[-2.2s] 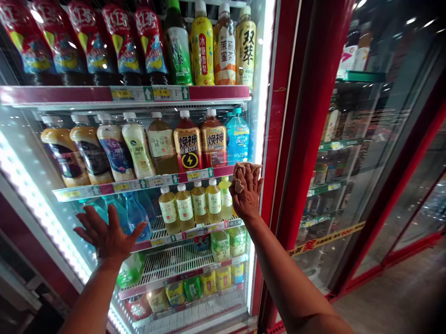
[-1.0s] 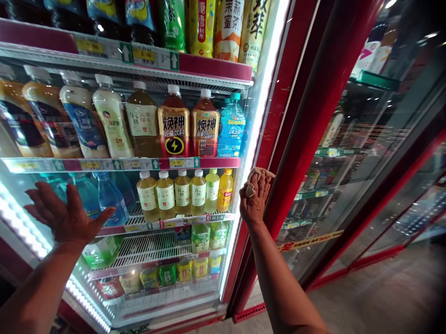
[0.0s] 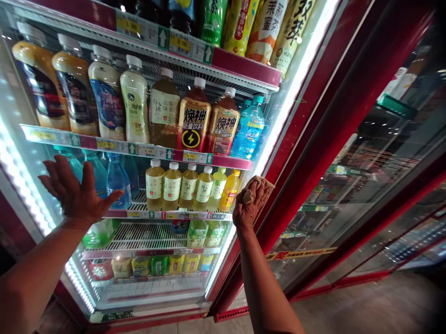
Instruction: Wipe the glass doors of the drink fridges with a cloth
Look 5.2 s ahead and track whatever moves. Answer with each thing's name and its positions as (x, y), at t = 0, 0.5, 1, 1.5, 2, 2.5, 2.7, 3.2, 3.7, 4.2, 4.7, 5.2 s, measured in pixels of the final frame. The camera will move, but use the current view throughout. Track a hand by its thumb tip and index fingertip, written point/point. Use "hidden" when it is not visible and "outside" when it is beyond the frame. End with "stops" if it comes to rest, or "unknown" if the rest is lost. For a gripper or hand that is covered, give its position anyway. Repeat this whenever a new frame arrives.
beige cleaning cloth: (259, 188) (249, 179) (228, 182) (209, 180) (188, 181) (160, 179) (175, 179) (146, 178) (123, 174) (95, 167) (68, 165) (36, 170)
left hand: (126, 192)/(87, 161) (126, 193)/(96, 163) (124, 195)/(99, 166) (127, 204)/(97, 170) (124, 210)/(101, 175) (109, 210)/(89, 181) (99, 209)/(91, 182) (80, 209)/(47, 171) (81, 208)/(30, 174) (72, 210)/(18, 174) (64, 212)/(16, 181) (59, 227)/(32, 197)
right hand: (240, 196)/(253, 181) (235, 190)/(246, 172) (213, 194)/(226, 177) (192, 191)/(203, 172) (173, 192)/(181, 173) (147, 191)/(152, 170) (160, 188)/(168, 169) (130, 187)/(134, 167) (108, 186)/(106, 164) (79, 182)/(75, 159) (55, 186)/(39, 163) (26, 190)/(2, 168)

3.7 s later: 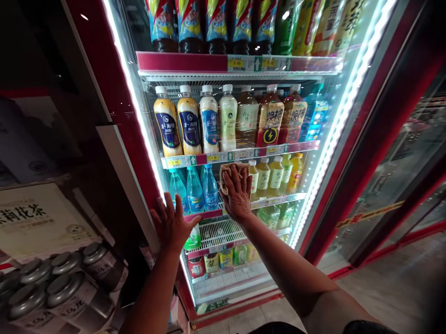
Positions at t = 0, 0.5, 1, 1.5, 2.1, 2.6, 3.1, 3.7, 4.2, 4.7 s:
beige cleaning cloth: (234, 177) (215, 177) (197, 180) (181, 189) (162, 195) (179, 196) (193, 198) (212, 199) (232, 196) (254, 195)
left hand: (199, 214)/(175, 194) (198, 216)/(175, 194) (193, 219)/(171, 201) (192, 232)/(174, 212) (192, 242)/(175, 223) (190, 248)/(166, 235) (192, 241)/(165, 221) (193, 216)/(165, 204) (191, 215)/(166, 206) (191, 215)/(162, 208)
right hand: (221, 190)/(222, 173) (205, 192)/(202, 175) (192, 199)/(183, 183) (179, 206)/(167, 192) (167, 210)/(148, 201) (179, 214)/(165, 202) (192, 215)/(182, 201) (211, 214)/(203, 201) (233, 210)/(224, 198) (254, 208)/(246, 197)

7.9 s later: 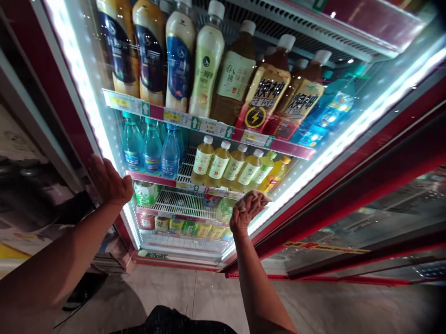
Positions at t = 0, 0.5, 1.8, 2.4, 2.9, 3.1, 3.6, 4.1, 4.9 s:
beige cleaning cloth: (255, 201) (230, 203) (195, 184) (172, 186) (153, 182) (153, 171) (130, 166) (124, 176) (136, 192)
left hand: (131, 172)/(103, 159) (130, 176)/(107, 161) (134, 181)/(123, 164) (137, 184)/(125, 166) (132, 188)/(129, 170) (127, 192)/(128, 176) (119, 209)/(119, 190) (103, 218)/(88, 198) (115, 209)/(103, 188)
right hand: (240, 207)/(254, 195) (216, 207)/(225, 193) (185, 195)/(185, 181) (164, 196)/(158, 184) (145, 192)/(138, 179) (142, 185)/(136, 169) (122, 181)/(107, 165) (113, 190)/(98, 178) (129, 201)/(117, 191)

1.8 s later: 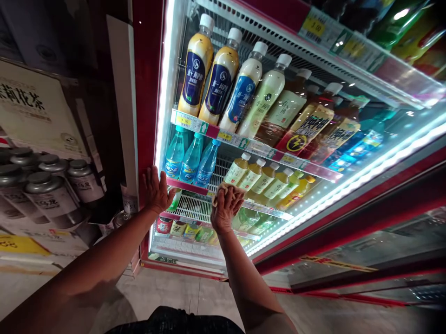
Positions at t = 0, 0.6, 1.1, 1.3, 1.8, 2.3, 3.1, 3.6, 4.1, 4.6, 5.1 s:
beige cleaning cloth: (227, 195) (206, 195) (190, 190) (192, 180) (174, 174) (163, 183) (172, 198) (187, 201) (206, 203) (222, 209) (235, 211)
left hand: (175, 188)/(163, 171) (175, 191)/(167, 173) (169, 194)/(169, 177) (163, 197)/(165, 182) (152, 212)/(154, 194) (138, 221)/(132, 201) (152, 213)/(148, 193) (160, 211)/(157, 190) (175, 206)/(159, 186) (181, 201)/(157, 184) (190, 209)/(167, 189)
right hand: (216, 204)/(218, 191) (198, 204)/(193, 192) (182, 199)/(177, 186) (180, 192)/(177, 177) (164, 188)/(154, 172) (153, 195)/(142, 182) (165, 206)/(156, 196) (181, 211)/(172, 200) (200, 213)/(190, 202) (213, 219)/(207, 209) (225, 220)/(221, 209)

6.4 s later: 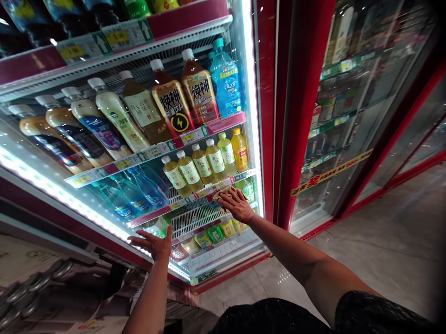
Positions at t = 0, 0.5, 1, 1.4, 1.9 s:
beige cleaning cloth: (229, 196) (237, 192) (256, 180) (265, 183) (267, 188)
right hand: (227, 205)/(216, 200) (233, 203)/(226, 193) (243, 188)/(254, 175) (256, 184)/(271, 175) (258, 186)/(267, 174)

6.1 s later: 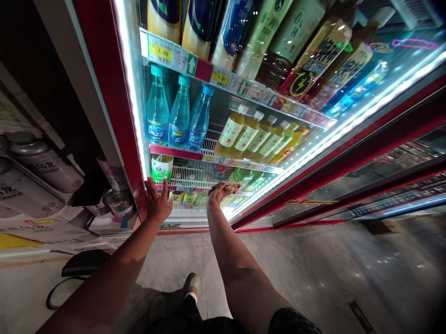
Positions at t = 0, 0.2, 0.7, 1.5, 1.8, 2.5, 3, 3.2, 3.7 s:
beige cleaning cloth: (229, 189) (222, 181) (222, 180) (197, 181) (183, 183) (170, 174) (153, 168) (144, 178) (143, 184)
left hand: (171, 199)/(165, 179) (171, 199)/(165, 179) (166, 200)/(165, 181) (161, 202)/(161, 183) (159, 203)/(157, 183) (153, 200)/(143, 181) (149, 203)/(143, 183) (149, 202)/(140, 184) (149, 203)/(135, 188)
right hand: (224, 183)/(231, 178) (209, 181)/(221, 175) (210, 190)/(209, 179) (195, 191)/(184, 183) (185, 192)/(173, 187) (171, 186)/(158, 177) (156, 183)/(140, 174) (155, 189)/(137, 184) (150, 192)/(135, 188)

